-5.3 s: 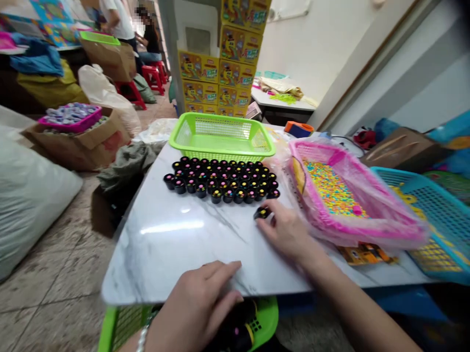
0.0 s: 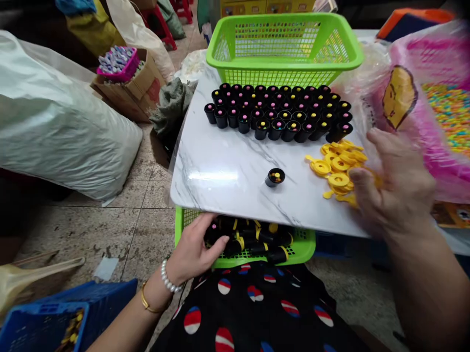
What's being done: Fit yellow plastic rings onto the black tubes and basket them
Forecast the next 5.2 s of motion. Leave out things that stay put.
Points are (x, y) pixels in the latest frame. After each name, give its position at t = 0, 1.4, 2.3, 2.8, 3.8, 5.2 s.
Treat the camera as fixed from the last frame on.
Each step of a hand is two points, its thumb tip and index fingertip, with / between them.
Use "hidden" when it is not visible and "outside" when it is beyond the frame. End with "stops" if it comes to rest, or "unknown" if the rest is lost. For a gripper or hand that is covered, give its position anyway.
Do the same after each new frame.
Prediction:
black tube with pink dot: (213, 233) hidden (238, 173) stops
black tube with yellow dot: (275, 178) (275, 178) (276, 194) (273, 198) (277, 197) (279, 201)
yellow plastic ring with cap: hidden hidden (286, 210) (281, 194) (280, 191) (281, 198)
left hand: (223, 235)/(224, 214) (267, 192)/(262, 170) (277, 204)/(274, 190) (278, 204)/(278, 194) (284, 189)/(293, 198) (287, 208)/(286, 196)
right hand: (347, 175)/(369, 139) (288, 228)/(293, 203) (294, 227)/(286, 211) (289, 185)/(292, 181) (284, 188)/(283, 188) (278, 189)/(281, 188)

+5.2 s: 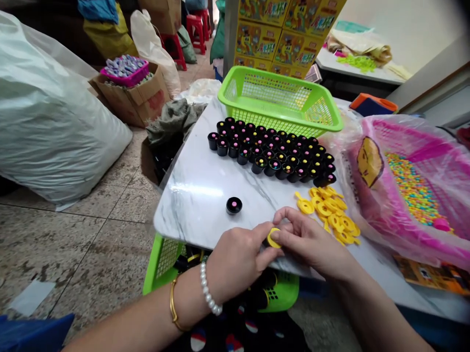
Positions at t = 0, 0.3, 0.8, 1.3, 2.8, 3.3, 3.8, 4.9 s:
black tube with yellow dot: (270, 240) (266, 240) (258, 227) (251, 214) hidden hidden hidden hidden
yellow plastic ring with cap: (274, 238) (271, 237) (262, 222) (253, 208) hidden hidden hidden hidden
black tube with yellow dot: (258, 165) (258, 165) (258, 165) (258, 165) (259, 166) (260, 221) (258, 222) (263, 222)
yellow plastic ring with cap: hidden hidden hidden hidden (277, 233) (268, 222) (266, 220) (267, 219)
left hand: (278, 249)/(278, 235) (283, 254)/(276, 234) (269, 235)/(269, 230) (261, 224)/(262, 196) (264, 174)/(252, 166) (264, 230)/(261, 218) (262, 232)/(260, 222) (274, 230)/(276, 216)
right hand: (273, 229)/(274, 226) (273, 227)/(273, 223) (223, 208)/(218, 203) (370, 208)/(372, 193) (279, 231)/(278, 230) (271, 216)/(270, 211) (269, 211)/(269, 215) (283, 208)/(273, 210)

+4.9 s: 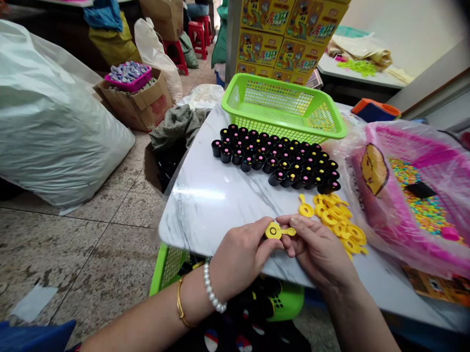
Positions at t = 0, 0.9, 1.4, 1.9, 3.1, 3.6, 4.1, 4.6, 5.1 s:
black tube with yellow dot: (270, 234) (273, 244) (272, 242) (272, 241) hidden hidden hidden hidden hidden
yellow plastic ring with cap: (273, 231) (279, 241) (279, 241) (276, 239) hidden hidden hidden hidden hidden
black tube with pink dot: hidden hidden hidden hidden (259, 205) (256, 226) (256, 228) (261, 229) (265, 231)
yellow plastic ring with cap: hidden hidden hidden hidden (292, 232) (265, 225) (263, 227) (265, 226) (268, 228)
left hand: (281, 242)/(282, 228) (275, 252)/(275, 242) (285, 255)/(284, 239) (283, 251)/(285, 241) (257, 211)/(259, 210) (266, 238)/(266, 223) (268, 239)/(266, 228) (267, 220)/(267, 228) (267, 237)/(274, 222)
right hand: (290, 220)/(279, 221) (275, 252)/(279, 237) (301, 243)/(294, 234) (271, 233)/(270, 225) (298, 225)/(292, 221) (265, 221)/(267, 219) (263, 221)/(269, 222) (262, 219)/(267, 216) (288, 218)/(275, 221)

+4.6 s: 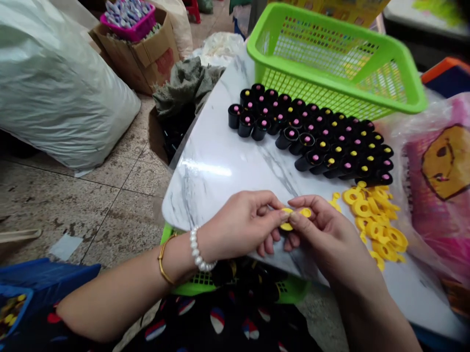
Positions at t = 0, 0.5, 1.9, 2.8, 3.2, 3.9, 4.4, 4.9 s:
black tube with pink dot: (283, 223) (288, 226) (279, 253) hidden hidden hidden hidden hidden
yellow plastic ring with cap: (287, 219) (291, 223) (286, 251) hidden hidden hidden hidden hidden
black tube with pink dot: (308, 161) (308, 161) (308, 161) (303, 164) (289, 210) (301, 220) (295, 211) (296, 215)
yellow plastic ring with cap: hidden hidden hidden (313, 227) (305, 214) (305, 216) (303, 210) (304, 213)
left hand: (294, 214)/(290, 223) (290, 234)/(300, 216) (284, 267)/(296, 245) (308, 176)/(299, 164) (298, 224)/(294, 211) (313, 207)/(301, 223) (306, 226)/(307, 210) (304, 228)/(300, 214)
right hand: (285, 211)/(288, 206) (322, 215)/(301, 215) (312, 214)/(309, 207) (323, 218)/(331, 218) (313, 209)/(317, 216) (308, 203)/(312, 212) (324, 206)/(311, 208) (327, 200)/(309, 203)

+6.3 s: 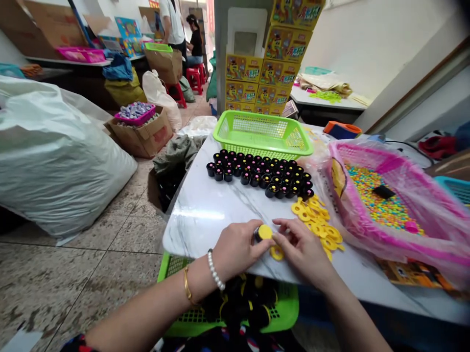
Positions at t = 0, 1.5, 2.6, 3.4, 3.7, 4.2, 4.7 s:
black tube with yellow dot: (271, 191) (264, 215) (263, 220) (266, 222) (262, 232) hidden hidden
yellow plastic ring with cap: (277, 252) (284, 229) (268, 219) (271, 223) (268, 233) hidden hidden
yellow plastic ring with cap: hidden hidden hidden hidden hidden (296, 209) (285, 219)
left hand: (271, 245)/(263, 234) (263, 226)/(263, 218) (269, 215)/(271, 217) (273, 231)/(277, 224) (269, 245)/(271, 234) (281, 217)/(280, 204) (288, 202)/(279, 188)
right hand: (275, 235)/(273, 224) (285, 220)/(283, 218) (270, 216)/(271, 213) (267, 218)/(272, 215) (273, 223)/(274, 223) (301, 211)/(305, 206) (291, 221)/(289, 210)

